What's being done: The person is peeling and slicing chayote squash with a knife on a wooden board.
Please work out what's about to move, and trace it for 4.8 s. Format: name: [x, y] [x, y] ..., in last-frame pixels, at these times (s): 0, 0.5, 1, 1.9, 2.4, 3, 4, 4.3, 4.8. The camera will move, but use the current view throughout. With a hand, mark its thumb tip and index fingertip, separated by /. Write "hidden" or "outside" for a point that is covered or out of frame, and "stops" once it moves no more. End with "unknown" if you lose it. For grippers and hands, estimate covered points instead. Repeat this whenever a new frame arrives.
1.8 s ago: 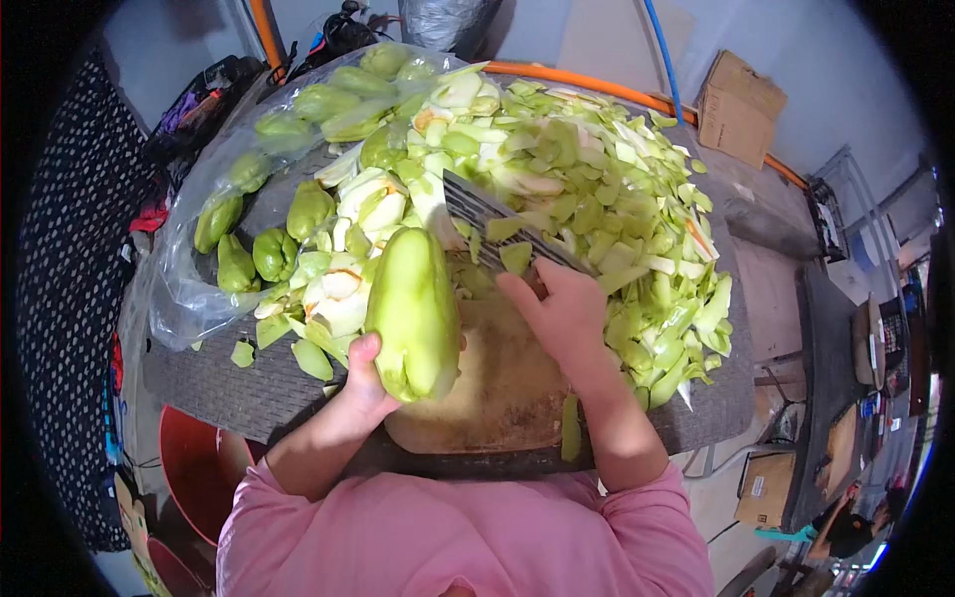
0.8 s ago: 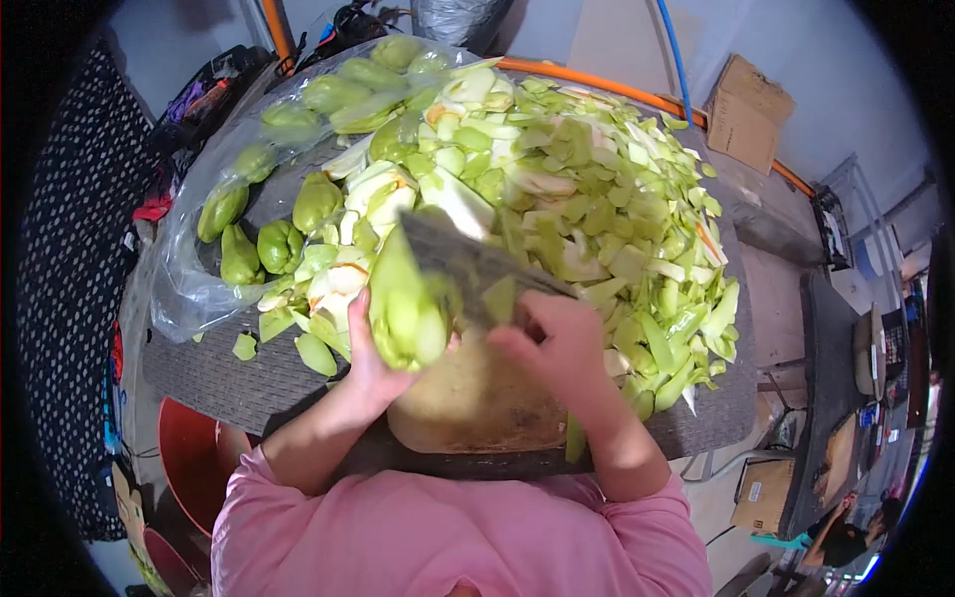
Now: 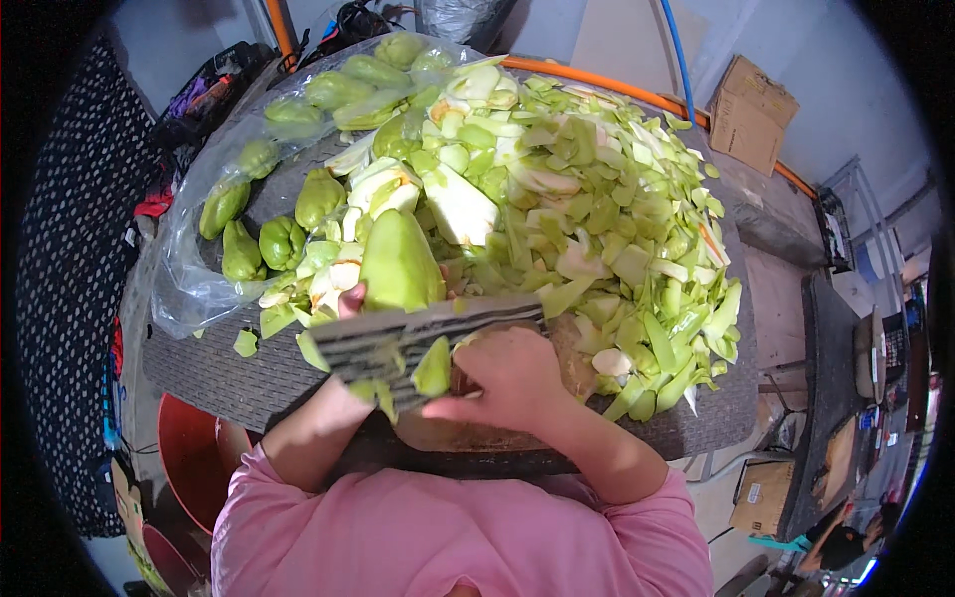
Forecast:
cleaver knife with striped blade: [433, 351] [444, 342] [528, 227] [497, 259] [443, 341] [517, 238] [525, 237] [453, 317] [495, 252]
large pale green chayote: [401, 281] [407, 282] [404, 307] [396, 284] [399, 275] [410, 303] [402, 292] [403, 268] [398, 291]
left hand: [352, 279]/[428, 259] [353, 293]/[412, 281] [336, 302]/[422, 268] [340, 281]/[398, 260] [344, 271]/[415, 250] [347, 285]/[427, 266] [354, 276]/[416, 266] [353, 275]/[413, 266] [337, 292]/[417, 276]
right hand: [431, 407]/[480, 380] [445, 395]/[494, 369] [523, 261]/[558, 278] [484, 301]/[527, 306] [450, 399]/[490, 360] [510, 280]/[549, 293] [524, 287]/[560, 296] [459, 375]/[499, 346] [489, 304]/[529, 303]

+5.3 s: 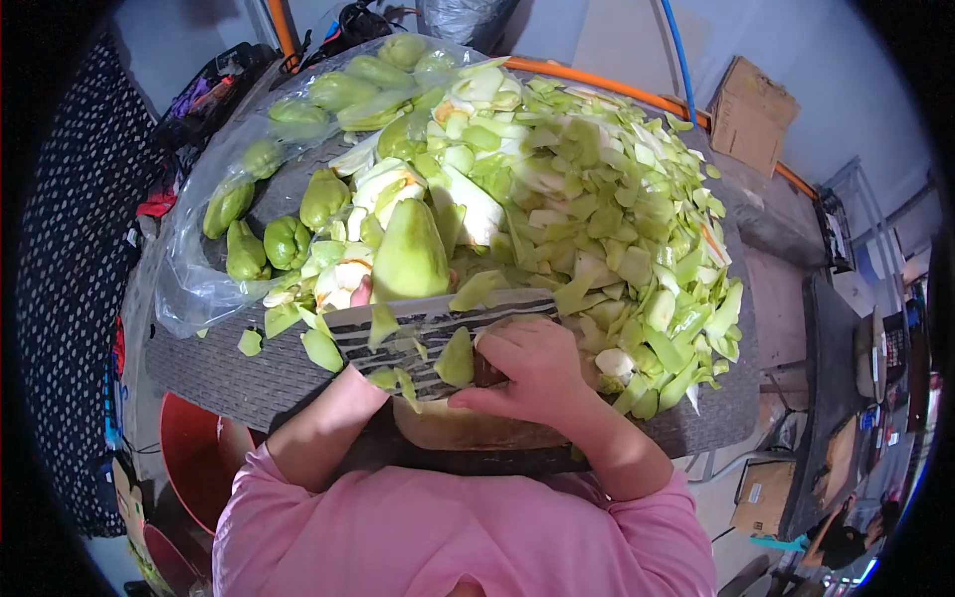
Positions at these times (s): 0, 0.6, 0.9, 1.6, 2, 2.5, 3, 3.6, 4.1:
cleaver knife with striped blade: [445, 340] [480, 285] [507, 260] [512, 260] [456, 330] [542, 217] [492, 265] [535, 215] [478, 286]
large pale green chayote: [410, 270] [404, 293] [416, 292] [425, 296] [412, 262] [413, 286] [417, 298] [464, 333] [434, 291]
left hand: [361, 274]/[432, 260] [339, 286]/[418, 271] [363, 289]/[432, 278] [374, 288]/[442, 281] [359, 278]/[417, 271] [363, 280]/[429, 270] [372, 284]/[435, 280] [411, 333]/[474, 310] [380, 284]/[439, 273]
right hand: [451, 402]/[497, 365] [481, 346]/[527, 328] [501, 323]/[545, 317] [512, 319]/[554, 319] [457, 388]/[505, 356] [534, 263]/[563, 283] [482, 327]/[525, 322] [536, 252]/[564, 278] [484, 345]/[520, 336]

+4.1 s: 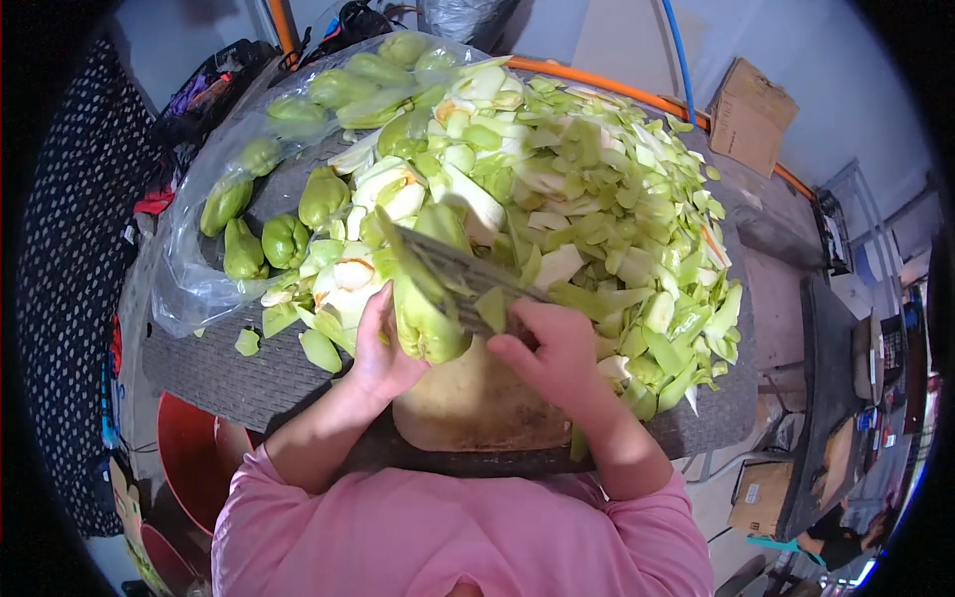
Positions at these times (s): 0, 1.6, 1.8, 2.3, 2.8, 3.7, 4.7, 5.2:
cleaver knife with striped blade: [477, 287] [451, 340] [484, 282] [462, 315] [438, 349] [459, 318] [524, 238] [454, 326]
large pale green chayote: [433, 291] [423, 279] [422, 317] [410, 298] [410, 287] [438, 311] [438, 320] [411, 279]
left hand: [378, 284]/[437, 273] [382, 308]/[433, 296] [369, 326]/[438, 292] [353, 288]/[422, 268] [354, 276]/[422, 265] [376, 308]/[444, 301] [387, 320]/[451, 295] [353, 299]/[403, 281]
right hand: [483, 346]/[519, 337] [457, 401]/[506, 371] [479, 337]/[525, 328] [465, 376]/[509, 356] [442, 411]/[484, 375] [461, 365]/[509, 351] [518, 284]/[558, 297] [453, 385]/[502, 366]

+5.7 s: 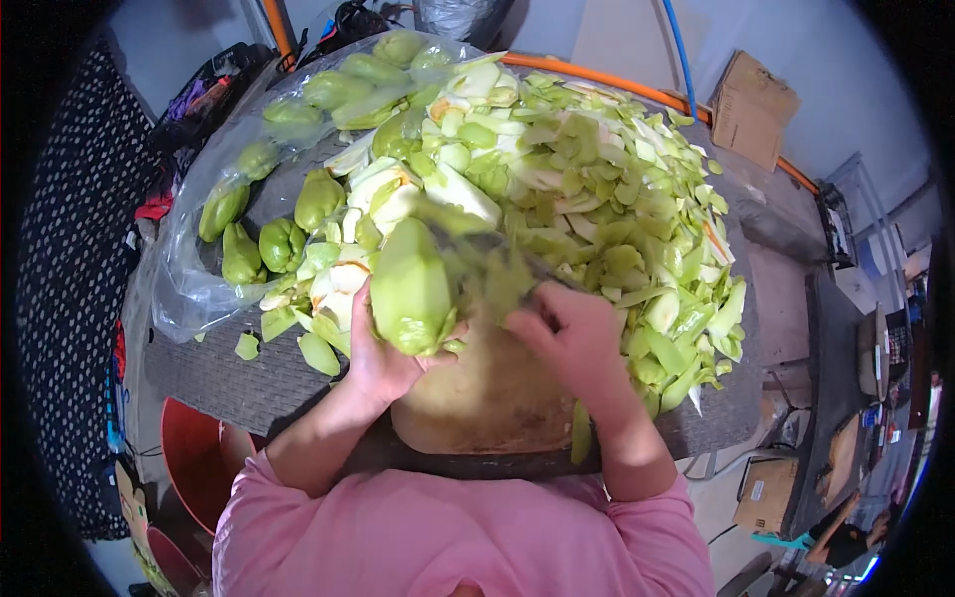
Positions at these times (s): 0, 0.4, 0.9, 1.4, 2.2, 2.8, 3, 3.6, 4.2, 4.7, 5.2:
cleaver knife with striped blade: [495, 269] [441, 350] [458, 320] [523, 230] [492, 262] [477, 305] [477, 337] [556, 227] [585, 315] [668, 229] [596, 299]
large pale green chayote: [412, 288] [409, 273] [414, 278] [415, 284] [417, 302] [432, 314] [437, 289] [416, 309] [414, 396] [414, 396] hidden
left hand: [357, 281]/[434, 271] [363, 295]/[425, 283] [355, 291]/[416, 278] [370, 275]/[438, 273] [370, 283]/[434, 280] [451, 350]/[428, 280] [450, 349]/[435, 273] [424, 341]/[400, 267] [528, 339]/[566, 300] [454, 253]/[448, 210] [527, 321]/[544, 289]
right hand: [502, 324]/[538, 323] [445, 411]/[494, 379] [456, 371]/[506, 346] [529, 286]/[560, 298] [485, 313]/[526, 312] [504, 359]/[552, 355] [492, 399]/[543, 373] [562, 265]/[594, 268] [611, 353]/[648, 333] [693, 218]/[692, 248] [587, 356]/[610, 323]

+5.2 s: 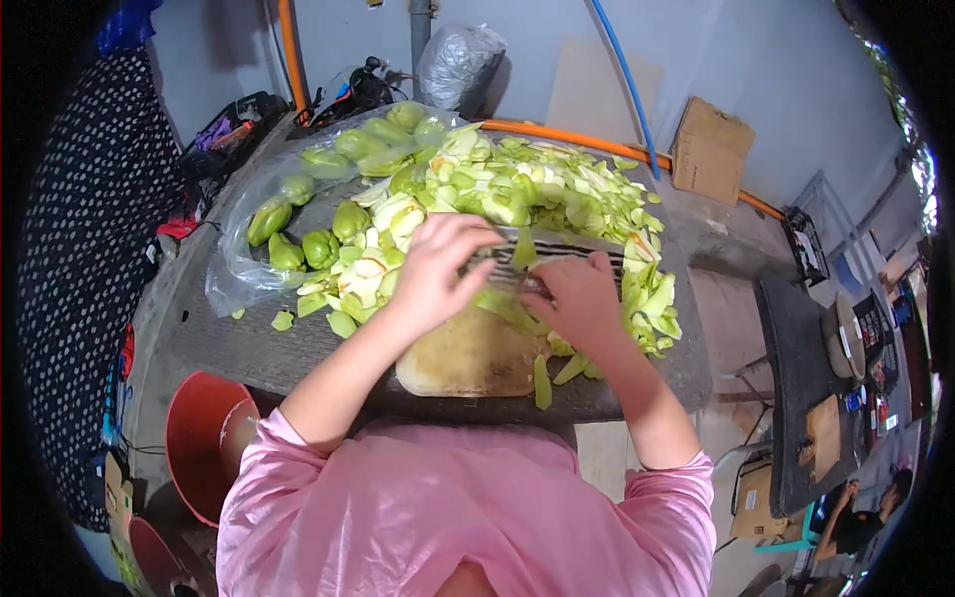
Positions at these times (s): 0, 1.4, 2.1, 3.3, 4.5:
cleaver knife with striped blade: [530, 261] [591, 254] [480, 316] [449, 278] [470, 290]
left hand: [485, 265]/[492, 242] [422, 342]/[428, 296] [434, 346]/[430, 301] [429, 343]/[435, 314] [482, 250]/[478, 250]
right hand: [529, 301]/[540, 276] [598, 277]/[598, 280] [496, 332]/[514, 328] [457, 281]/[480, 278] [469, 291]/[483, 288]

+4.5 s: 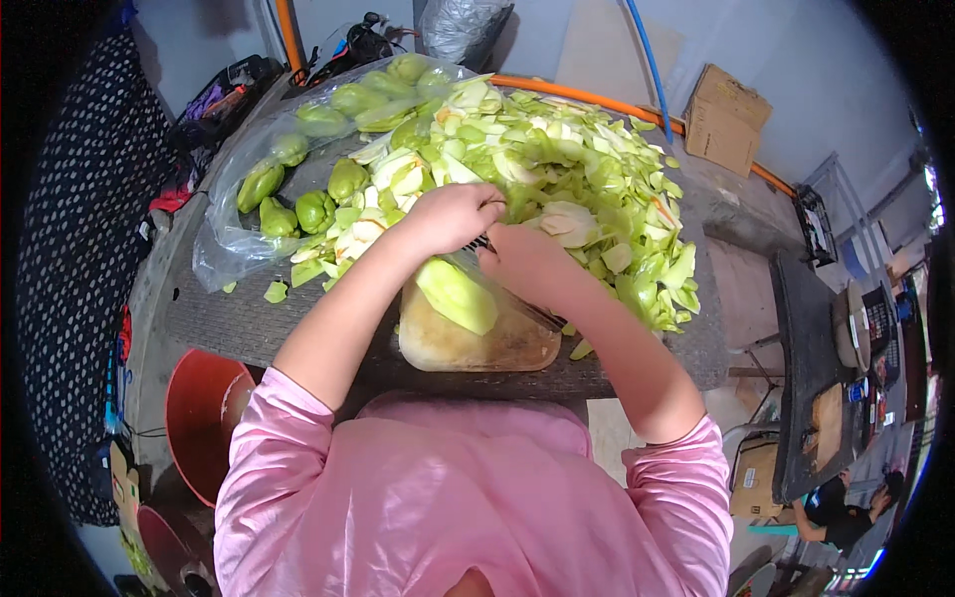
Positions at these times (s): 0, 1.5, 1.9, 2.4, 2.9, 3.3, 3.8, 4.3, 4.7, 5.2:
cleaver knife with striped blade: [485, 254] [491, 271] [473, 271] [463, 293] [559, 156] [556, 179] [552, 183] [430, 298] [430, 298] [532, 190]
large pale green chayote: [455, 296] [455, 296] [455, 296] [450, 312] [445, 312] [463, 287] [461, 265] [432, 243] [421, 247] [428, 257]
left hand: [499, 209]/[494, 209] [494, 230]/[472, 237] [539, 153]/[520, 102] [441, 256]/[428, 215] [453, 326]/[436, 275] [483, 302]/[456, 237] [456, 303]/[444, 230] [429, 241]/[428, 217] [426, 252]/[421, 224] [431, 296]/[432, 245]
right hand: [484, 255]/[499, 252] [489, 286]/[508, 278] [484, 298]/[506, 281] [476, 303]/[500, 298] [558, 203]/[558, 201] [518, 226]/[533, 213] [520, 236]/[545, 217] [435, 343]/[466, 312] [439, 341]/[471, 308] [523, 229]/[550, 242]

